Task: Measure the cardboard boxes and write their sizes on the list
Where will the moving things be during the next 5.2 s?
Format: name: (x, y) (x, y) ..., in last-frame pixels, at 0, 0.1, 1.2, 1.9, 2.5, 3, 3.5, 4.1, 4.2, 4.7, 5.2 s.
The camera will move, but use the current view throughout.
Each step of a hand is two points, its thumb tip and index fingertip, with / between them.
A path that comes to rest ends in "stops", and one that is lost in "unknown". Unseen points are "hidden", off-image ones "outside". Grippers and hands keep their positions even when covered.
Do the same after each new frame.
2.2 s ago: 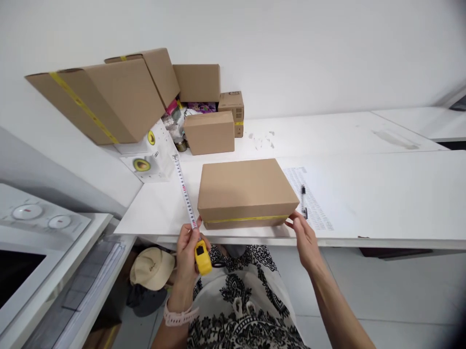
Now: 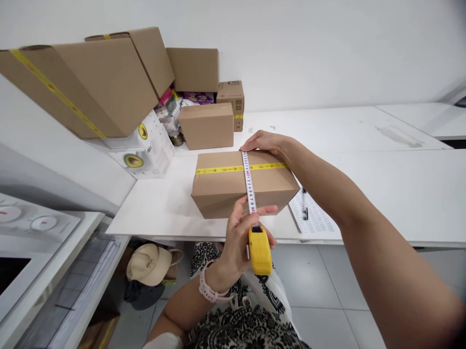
cardboard box with yellow tape: (242, 183) (242, 183) (242, 183) (242, 183) (242, 183) (242, 183) (247, 182) (235, 153) stops
yellow tape measure: (260, 250) (260, 248) (260, 247) (246, 316) (220, 256) (188, 207) stops
black and clear pen: (304, 205) (304, 205) (304, 205) (304, 205) (304, 205) (304, 205) (312, 193) (358, 186) (361, 182) (365, 185) (370, 189)
printed paper list: (314, 211) (314, 211) (314, 211) (314, 211) (314, 211) (314, 211) (314, 211) (314, 211) (314, 211) (317, 195) (313, 202)
left hand: (264, 212)/(256, 198) (264, 212)/(256, 199) (264, 210)/(256, 199) (250, 320)/(255, 297) (225, 259)/(219, 230) (192, 211)/(188, 199) (237, 207)/(239, 182) (230, 163)/(230, 141) (264, 185)/(268, 171) (295, 195)/(279, 184) (285, 207)/(283, 202)
right hand: (238, 153)/(244, 151) (238, 152)/(244, 151) (238, 152)/(245, 152) (341, 227)/(337, 222) (281, 244)/(272, 233) (298, 201)/(304, 201) (309, 204)/(307, 195) (346, 192)/(342, 187) (350, 190)/(346, 185) unknown

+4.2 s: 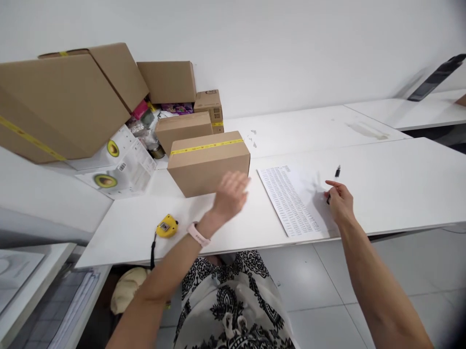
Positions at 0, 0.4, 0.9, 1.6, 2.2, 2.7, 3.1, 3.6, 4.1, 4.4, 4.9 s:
black and clear pen: (333, 183) (337, 186) (343, 191) (245, 223) (241, 206) (225, 193) (219, 192) stops
printed paper list: (295, 201) (293, 201) (292, 207) (239, 248) stops
left hand: (245, 193)/(248, 178) (279, 200)/(263, 190) (270, 212)/(268, 208) (217, 253)/(207, 239) (222, 209)/(228, 209) (230, 204)/(231, 200) stops

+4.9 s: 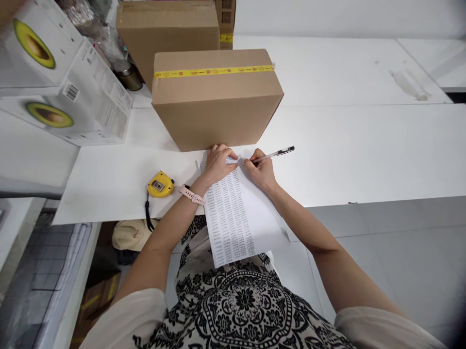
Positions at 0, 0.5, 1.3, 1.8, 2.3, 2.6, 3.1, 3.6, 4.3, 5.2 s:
black and clear pen: (269, 155) (269, 156) (271, 154) (270, 155) (270, 155) (271, 155) (273, 154) (270, 154) (271, 154) (302, 241)
right hand: (245, 161)/(253, 164) (246, 161)/(253, 164) (247, 161)/(254, 163) (247, 160)/(254, 163) (247, 161)/(254, 164) (248, 159)/(255, 163) (249, 160)/(256, 162) (248, 159)/(255, 162) (249, 160)/(255, 162) (282, 212)/(291, 220)

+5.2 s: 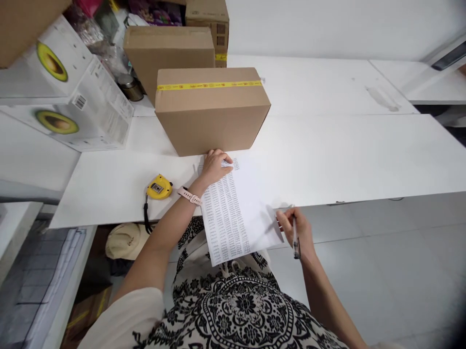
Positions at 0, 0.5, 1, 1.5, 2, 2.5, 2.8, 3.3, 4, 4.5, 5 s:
cardboard box with yellow tape: (212, 111) (212, 111) (212, 111) (212, 111) (212, 111) (215, 111) (223, 147) (229, 172) stops
yellow tape measure: (159, 187) (159, 187) (162, 183) (152, 161) (150, 158) (136, 110) (136, 172) (156, 279) (152, 254) (113, 177) (130, 176)
black and clear pen: (295, 237) (325, 214) (338, 203) (296, 171) (294, 176) (285, 186) stops
printed paper list: (237, 208) (281, 195) (306, 180) (298, 199) stops
left hand: (230, 167)/(230, 165) (193, 169)/(191, 162) (170, 185)/(160, 169) (162, 164)/(150, 149) (159, 158)/(145, 148) (102, 89)/(139, 99) (111, 163)/(138, 156) (166, 293)/(151, 236) (160, 267)/(150, 206) (100, 175)/(118, 152) (130, 177)/(148, 170)
right hand: (275, 211)/(285, 219) (306, 199)/(320, 204) (324, 187)/(336, 192) (299, 166)/(291, 163) (297, 153)/(292, 142) (272, 80)/(258, 80) (274, 161)/(276, 138) (285, 224)/(286, 217) (312, 182)/(314, 194) (275, 143)/(287, 156) unknown

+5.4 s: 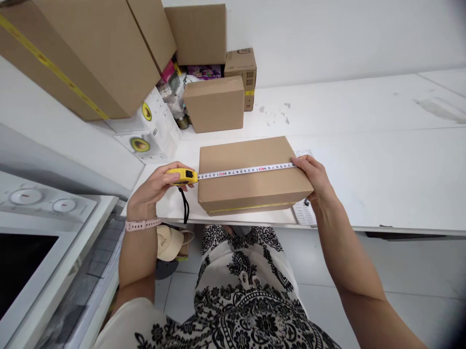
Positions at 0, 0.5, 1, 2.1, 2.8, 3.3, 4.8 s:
cardboard box with yellow tape: (251, 176) (251, 176) (251, 176) (251, 176) (251, 176) (251, 176) (247, 161)
yellow tape measure: (183, 175) (183, 176) (183, 175) (276, 253) (277, 249) (275, 247) (170, 215)
left hand: (184, 175)/(193, 173) (184, 177)/(196, 172) (185, 175)/(196, 173) (294, 249)/(285, 211) (294, 243)/(267, 196) (291, 242)/(265, 197) (162, 218)/(176, 172)
right hand: (289, 157)/(301, 166) (289, 157)/(302, 167) (290, 158)/(302, 171) (264, 147)/(259, 140) (248, 140)/(252, 137) (255, 137)/(257, 139) (298, 155)/(303, 141)

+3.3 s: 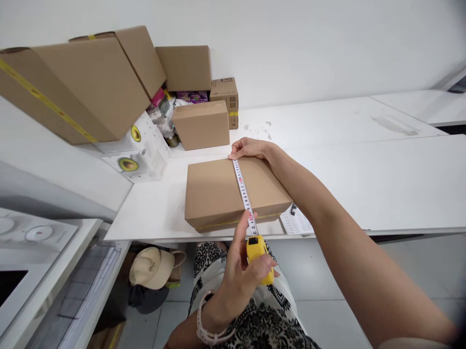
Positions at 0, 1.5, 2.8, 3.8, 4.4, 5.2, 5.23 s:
cardboard box with yellow tape: (235, 194) (231, 178) stops
yellow tape measure: (259, 260) (153, 235) (238, 223) (249, 224) (246, 238) (231, 245) (223, 239)
left hand: (272, 254)/(249, 211) (145, 239)/(162, 193) (238, 204)/(246, 194) (251, 208)/(250, 191) (256, 236)/(256, 204) (237, 252)/(236, 221) (230, 248)/(232, 223)
right hand: (236, 156)/(239, 157) (275, 170)/(280, 157) (228, 143)/(228, 147) (227, 144)/(228, 145) (238, 121)/(241, 123) (268, 223)/(258, 215) (270, 218)/(262, 212)

